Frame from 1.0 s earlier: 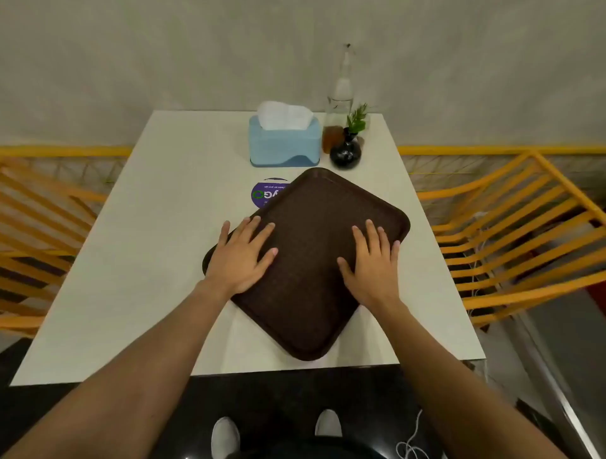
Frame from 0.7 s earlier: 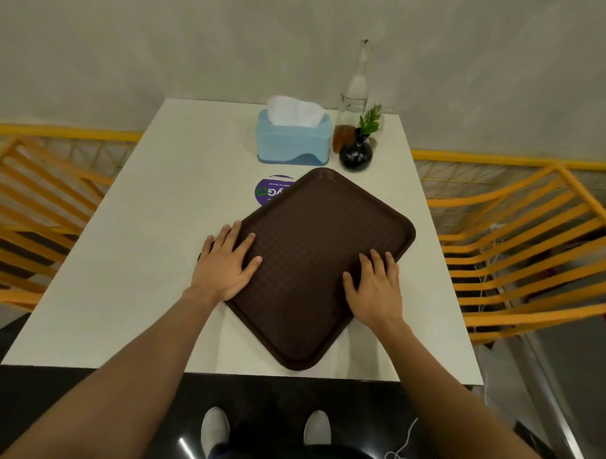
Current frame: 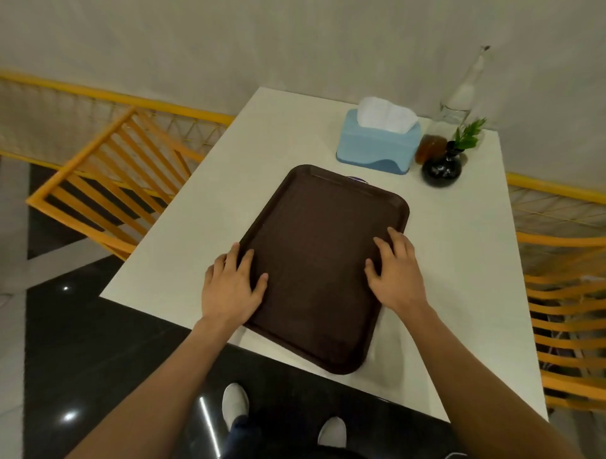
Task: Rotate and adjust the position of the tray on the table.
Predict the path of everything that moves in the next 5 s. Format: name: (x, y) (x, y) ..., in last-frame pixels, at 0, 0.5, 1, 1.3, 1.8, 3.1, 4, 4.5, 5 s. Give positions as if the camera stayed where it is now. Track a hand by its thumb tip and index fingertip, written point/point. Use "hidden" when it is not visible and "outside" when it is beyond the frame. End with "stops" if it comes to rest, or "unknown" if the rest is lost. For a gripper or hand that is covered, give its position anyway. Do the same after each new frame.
dark brown plastic tray: (320, 260) (310, 261) (276, 244) (258, 237) (250, 237) (254, 221) (254, 221) (245, 222) (242, 199)
left hand: (265, 271)/(249, 251) (232, 248)/(231, 231) (197, 235)/(196, 219) (178, 225)/(176, 210) (170, 228)/(173, 208) (176, 214)/(179, 193) (177, 215)/(179, 192) (185, 203)/(187, 181) (284, 156)/(284, 131)
right hand: (370, 260)/(378, 241) (375, 263)/(382, 249) (328, 244)/(341, 233) (305, 231)/(321, 220) (278, 247)/(309, 227) (274, 238)/(306, 220) (276, 237)/(307, 220) (292, 243)/(321, 238) (348, 184)/(377, 173)

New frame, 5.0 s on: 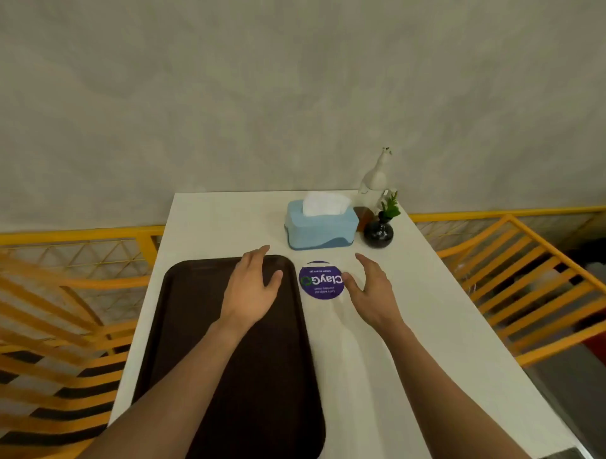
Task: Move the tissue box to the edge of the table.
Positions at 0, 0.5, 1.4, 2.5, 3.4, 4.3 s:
light blue tissue box: (321, 223) (327, 218) (319, 216) (208, 207) (209, 189) (208, 190)
left hand: (279, 269)/(266, 244) (318, 239)/(285, 213) (309, 230)/(292, 211) (185, 223)/(171, 197) (186, 208)/(169, 186) (184, 211)/(161, 193)
right hand: (342, 274)/(357, 255) (345, 233)/(357, 213) (340, 235)/(348, 218) (223, 222)/(236, 205) (224, 205)/(235, 191) (224, 204)/(236, 196)

